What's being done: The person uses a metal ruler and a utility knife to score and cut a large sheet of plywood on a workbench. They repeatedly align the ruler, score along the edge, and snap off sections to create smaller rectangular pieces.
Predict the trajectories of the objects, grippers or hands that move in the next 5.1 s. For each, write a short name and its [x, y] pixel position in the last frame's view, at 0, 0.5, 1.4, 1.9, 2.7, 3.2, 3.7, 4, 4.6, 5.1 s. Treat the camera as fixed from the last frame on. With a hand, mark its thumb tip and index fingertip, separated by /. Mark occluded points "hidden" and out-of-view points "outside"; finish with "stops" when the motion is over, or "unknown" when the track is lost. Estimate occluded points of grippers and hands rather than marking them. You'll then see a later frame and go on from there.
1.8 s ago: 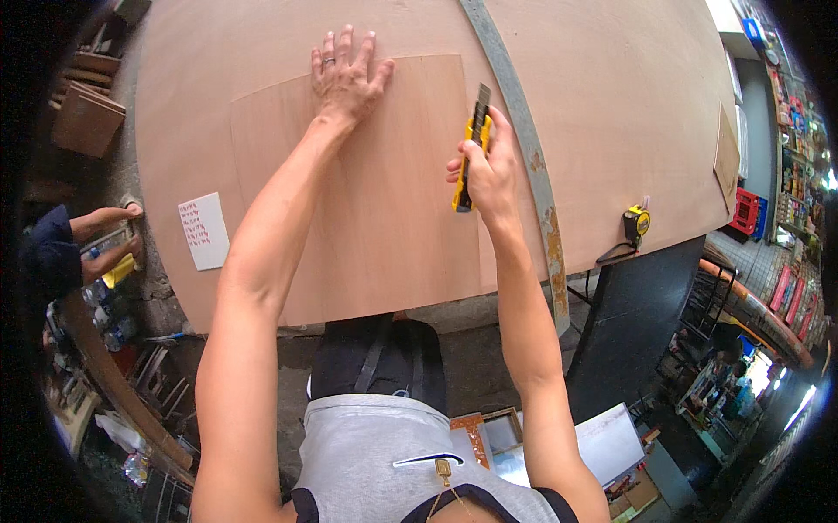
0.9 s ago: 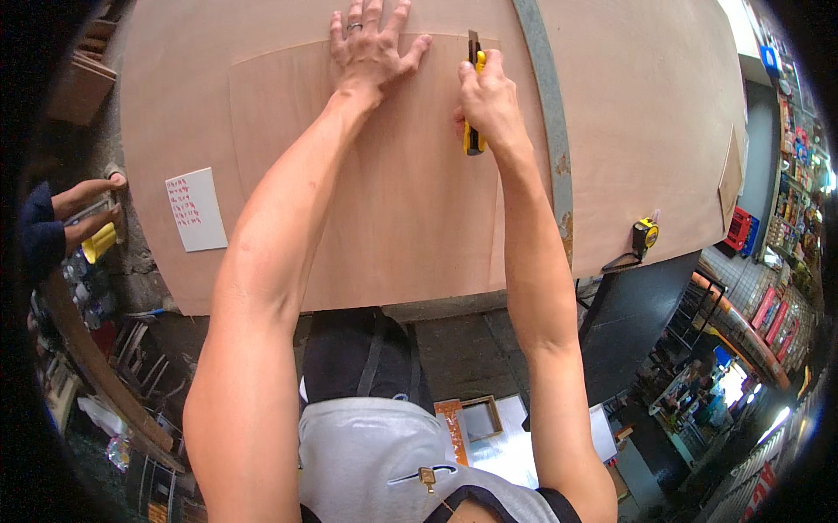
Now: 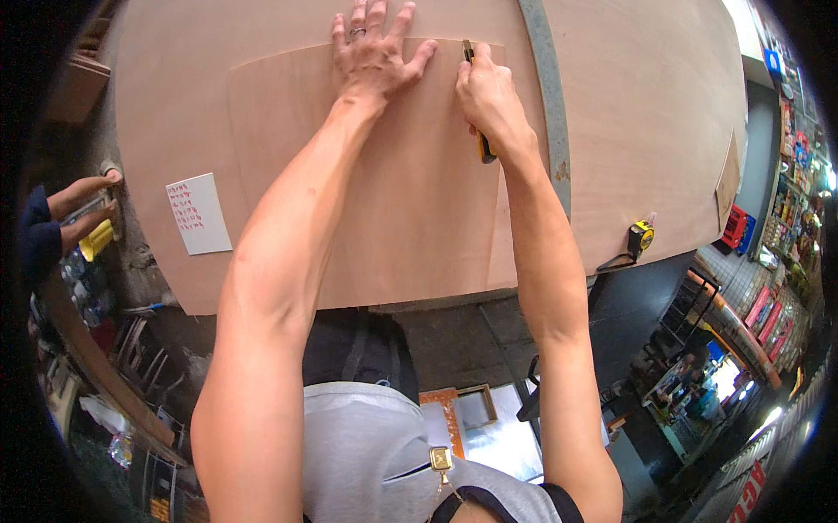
yellow and black utility knife: [478, 103] [477, 103] [465, 186] [477, 103] [479, 103] [479, 109] [476, 143] [471, 199] [452, 375] [475, 111]
right hand: [464, 65]/[472, 65] [466, 61]/[472, 62] [453, 147]/[464, 150] [467, 65]/[474, 71] [468, 61]/[472, 55] [465, 68]/[472, 71] [462, 104]/[469, 108] [461, 160]/[471, 161] [445, 349]/[452, 345] [465, 74]/[475, 75]

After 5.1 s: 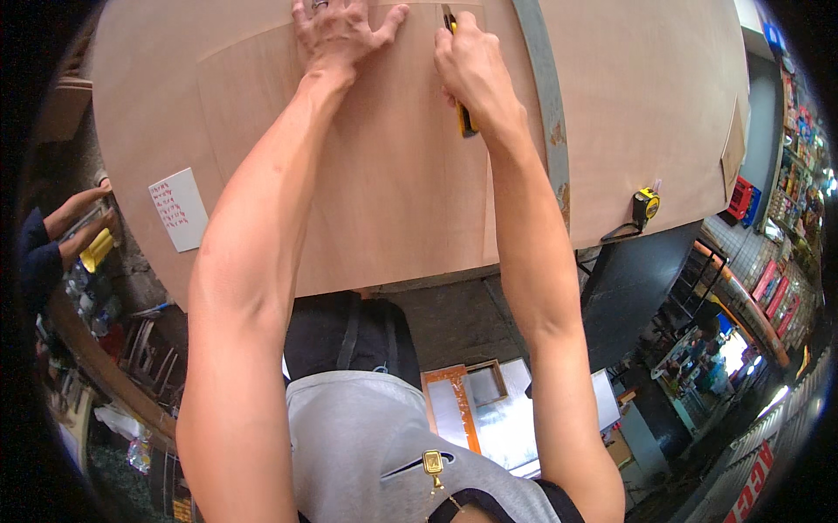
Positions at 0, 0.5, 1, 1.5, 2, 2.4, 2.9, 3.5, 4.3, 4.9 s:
yellow and black utility knife: [458, 75] [457, 66] [459, 66] [460, 69] [457, 67] [463, 92] [460, 205] [459, 264] [457, 66] [464, 90]
right hand: [443, 37]/[456, 38] [444, 21]/[448, 23] [444, 21]/[449, 16] [447, 22]/[451, 20] [445, 22]/[452, 12] [444, 54]/[451, 59] [446, 171]/[457, 169] [448, 245]/[458, 242] [444, 20]/[448, 25] [443, 50]/[451, 62]

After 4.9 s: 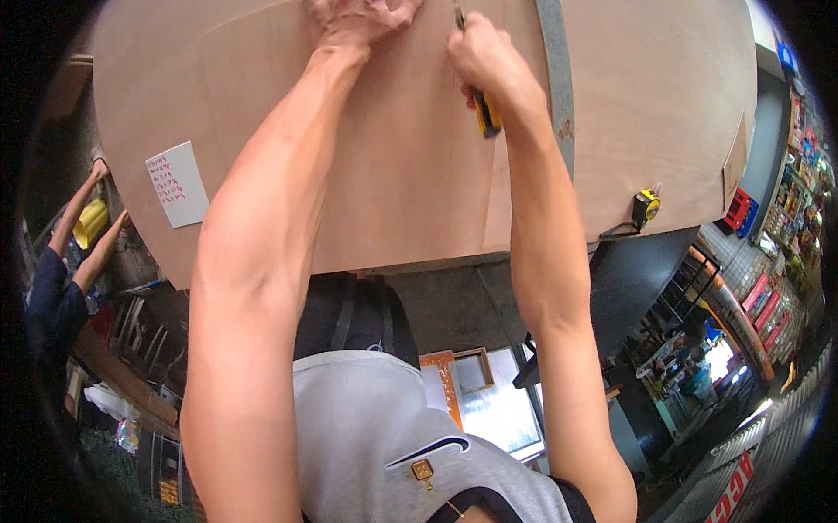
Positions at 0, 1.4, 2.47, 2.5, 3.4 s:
yellow and black utility knife: [475, 76] [470, 54] [465, 178] [464, 193] [466, 54]
right hand: [457, 35]/[463, 47] [456, 12]/[463, 19] [453, 140]/[464, 145] [452, 158]/[463, 160] [455, 12]/[463, 17]

